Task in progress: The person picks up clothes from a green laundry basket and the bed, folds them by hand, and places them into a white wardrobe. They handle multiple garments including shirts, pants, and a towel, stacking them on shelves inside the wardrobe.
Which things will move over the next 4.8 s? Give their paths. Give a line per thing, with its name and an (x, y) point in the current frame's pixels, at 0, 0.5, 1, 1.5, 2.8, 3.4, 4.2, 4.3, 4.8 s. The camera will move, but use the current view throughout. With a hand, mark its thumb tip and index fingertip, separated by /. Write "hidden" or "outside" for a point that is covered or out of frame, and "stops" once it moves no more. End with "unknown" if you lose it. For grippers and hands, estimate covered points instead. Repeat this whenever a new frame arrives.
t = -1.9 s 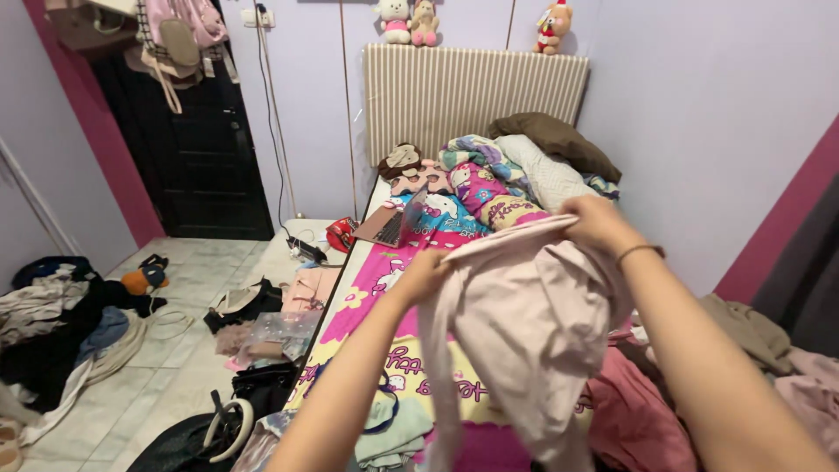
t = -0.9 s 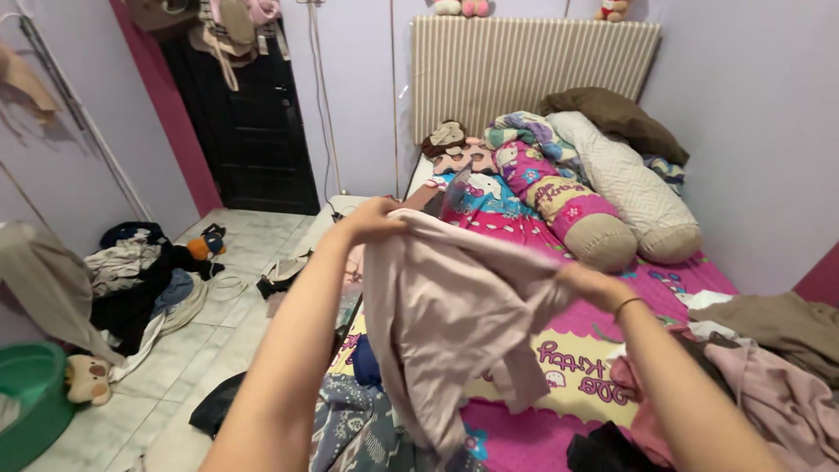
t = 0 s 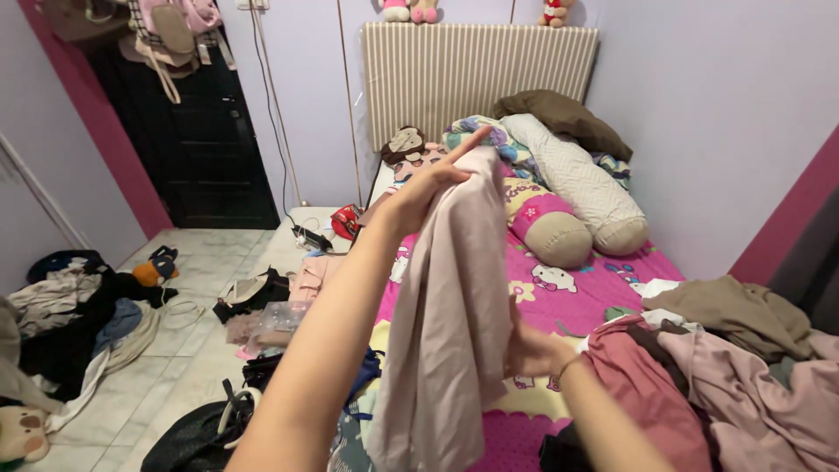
pale pink long-sleeved top: (448, 315) (495, 298) (565, 274) (500, 365) (481, 438) (499, 437) (489, 426) (491, 423) (477, 418)
left hand: (464, 182)/(481, 140) (413, 211)/(417, 191) (471, 209)/(473, 206) (397, 319)/(384, 288) (425, 373)/(432, 365) (442, 364)/(447, 344) (423, 376)/(408, 360) (419, 374)/(410, 360) (405, 367)/(405, 354)
right hand: (514, 294)/(476, 327) (579, 232)/(578, 232) (685, 235)/(684, 227) (524, 246)/(535, 223) outside (544, 451)/(549, 438) (433, 425)/(432, 429) (438, 413)/(432, 415) (584, 361)/(571, 358)

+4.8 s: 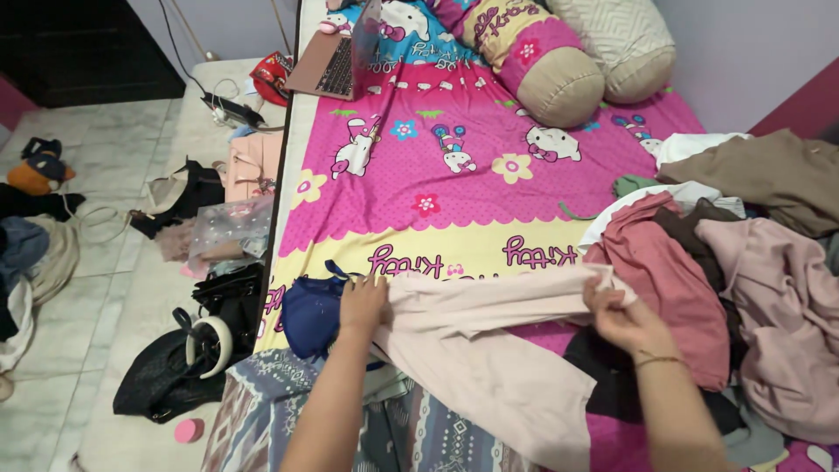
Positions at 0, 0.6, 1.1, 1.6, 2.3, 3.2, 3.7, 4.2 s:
pale pink long-sleeved top: (478, 351) (500, 354) (493, 342) (496, 352) (495, 361) (492, 351) (502, 350) (509, 355)
left hand: (384, 295)/(382, 279) (558, 274)/(557, 259) (543, 266)/(518, 251) (501, 235)/(508, 249) (520, 227)/(514, 222) (537, 237)/(520, 234) (546, 224)/(544, 224) (552, 255)/(551, 259)
right hand: (610, 278)/(593, 275) (564, 277)/(546, 278) (559, 269)/(558, 275) (547, 255)/(529, 254) (556, 242)/(549, 244) (622, 329)/(637, 332) (564, 245)/(559, 247) (583, 269)/(566, 259)

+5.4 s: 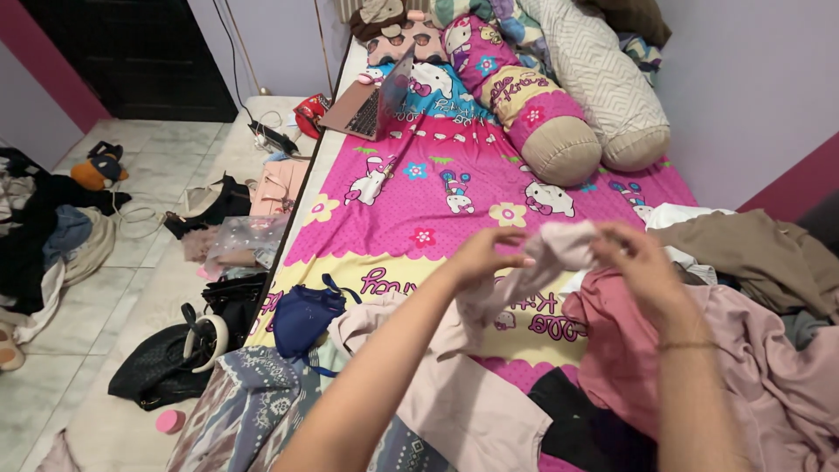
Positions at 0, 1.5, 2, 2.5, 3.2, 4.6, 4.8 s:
pale pink long-sleeved top: (452, 367) (458, 328) (450, 326) stops
left hand: (530, 261)/(528, 238) (515, 169)/(514, 167) (555, 164)/(541, 153) (549, 150)/(527, 162) (535, 203)/(534, 202) (546, 197)/(543, 182) (537, 208)/(532, 195)
right hand: (592, 245)/(586, 232) (579, 196)/(586, 180) (567, 181)/(553, 177) (554, 181)/(553, 162) (586, 172)/(574, 176) (581, 179)/(566, 174) (605, 187)/(588, 176)

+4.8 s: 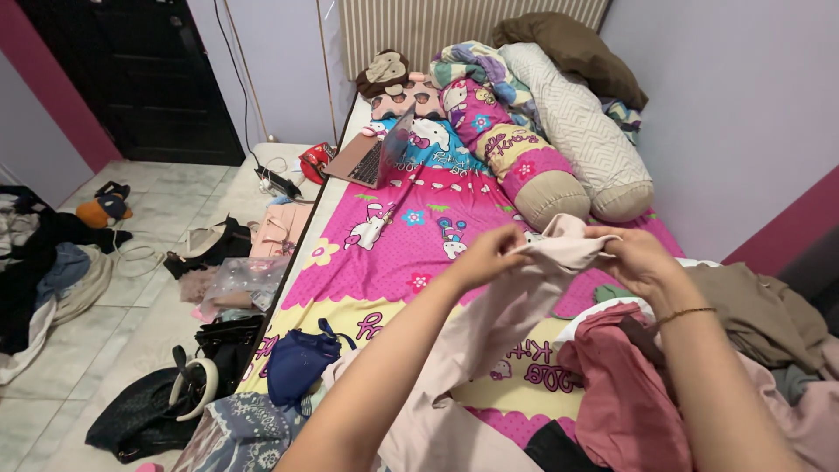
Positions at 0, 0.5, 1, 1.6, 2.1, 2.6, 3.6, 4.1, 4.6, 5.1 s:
pale pink long-sleeved top: (446, 374) (476, 368) (479, 367) (492, 366) (498, 359) (500, 350) (445, 386) (436, 468) (435, 450) outside
left hand: (531, 261)/(526, 249) (583, 260)/(567, 230) (583, 246)/(589, 243) (587, 238)/(576, 250) (573, 271)/(571, 269) (593, 263)/(603, 250) (437, 354)/(444, 324) (376, 411)/(385, 406) (392, 441)/(402, 415) outside
right hand: (595, 242)/(579, 231) (602, 218)/(595, 223) (630, 224)/(628, 225) (589, 286)/(587, 255) (622, 263)/(608, 269) (612, 298)/(609, 299) (555, 301)/(547, 284) outside outside outside

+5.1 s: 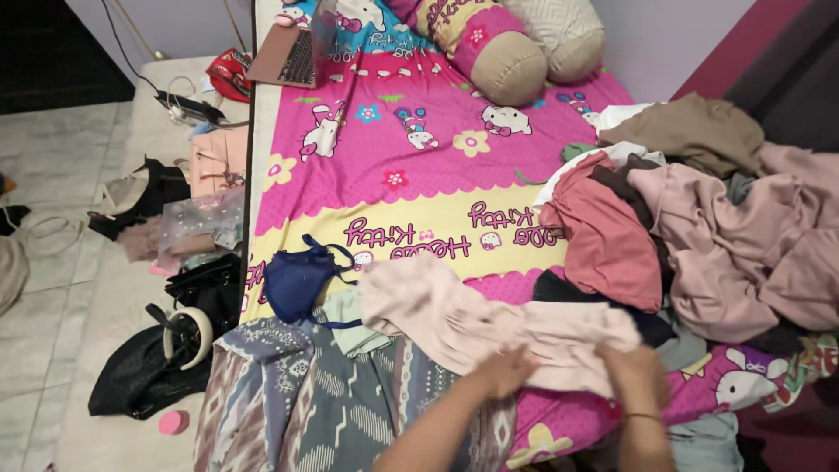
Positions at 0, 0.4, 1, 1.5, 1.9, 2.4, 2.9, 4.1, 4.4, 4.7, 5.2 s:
pale pink long-sleeved top: (485, 328) (459, 311) (454, 316) (522, 254) (536, 219) (492, 255) (363, 271) outside outside hidden hidden
left hand: (531, 360)/(522, 344) (453, 278)/(468, 297) (423, 294)/(406, 276) (489, 247)/(496, 252) (467, 233)/(507, 235) (388, 254)/(431, 239) (232, 310)/(312, 266) outside unknown
right hand: (591, 350)/(614, 359) (463, 295)/(476, 293) (496, 331)/(494, 332) (547, 235)/(550, 232) (597, 201)/(572, 192) (551, 242)/(536, 234) (395, 255)/(382, 242) outside outside unknown

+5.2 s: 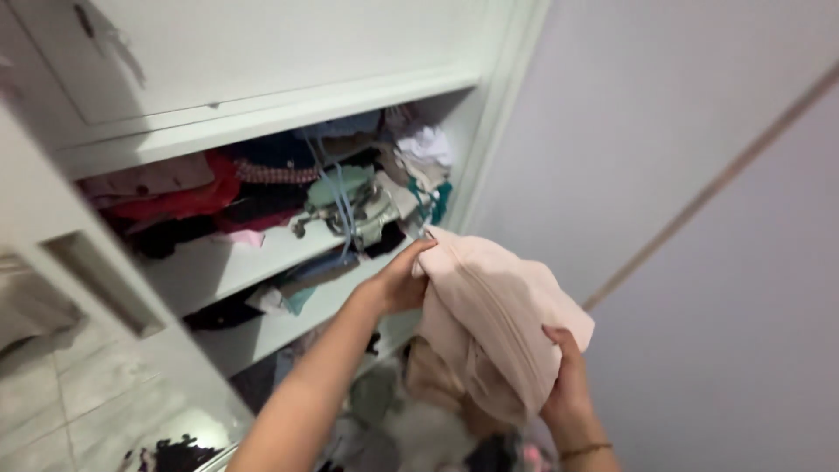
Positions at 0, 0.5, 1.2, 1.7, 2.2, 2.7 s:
pale pink long-sleeved top: (498, 321) (439, 251) (417, 246) (389, 207) (369, 200) (378, 203)
left hand: (427, 241)/(454, 263) (393, 250)/(413, 240) (391, 234)/(394, 226) (359, 197)/(350, 189) (333, 185)/(316, 178) (376, 211)/(357, 201)
right hand: (547, 329)/(522, 315) (454, 240)/(438, 235) (430, 248)/(420, 236) (398, 217)/(390, 212) (383, 224)/(398, 204) (403, 219)/(406, 206)

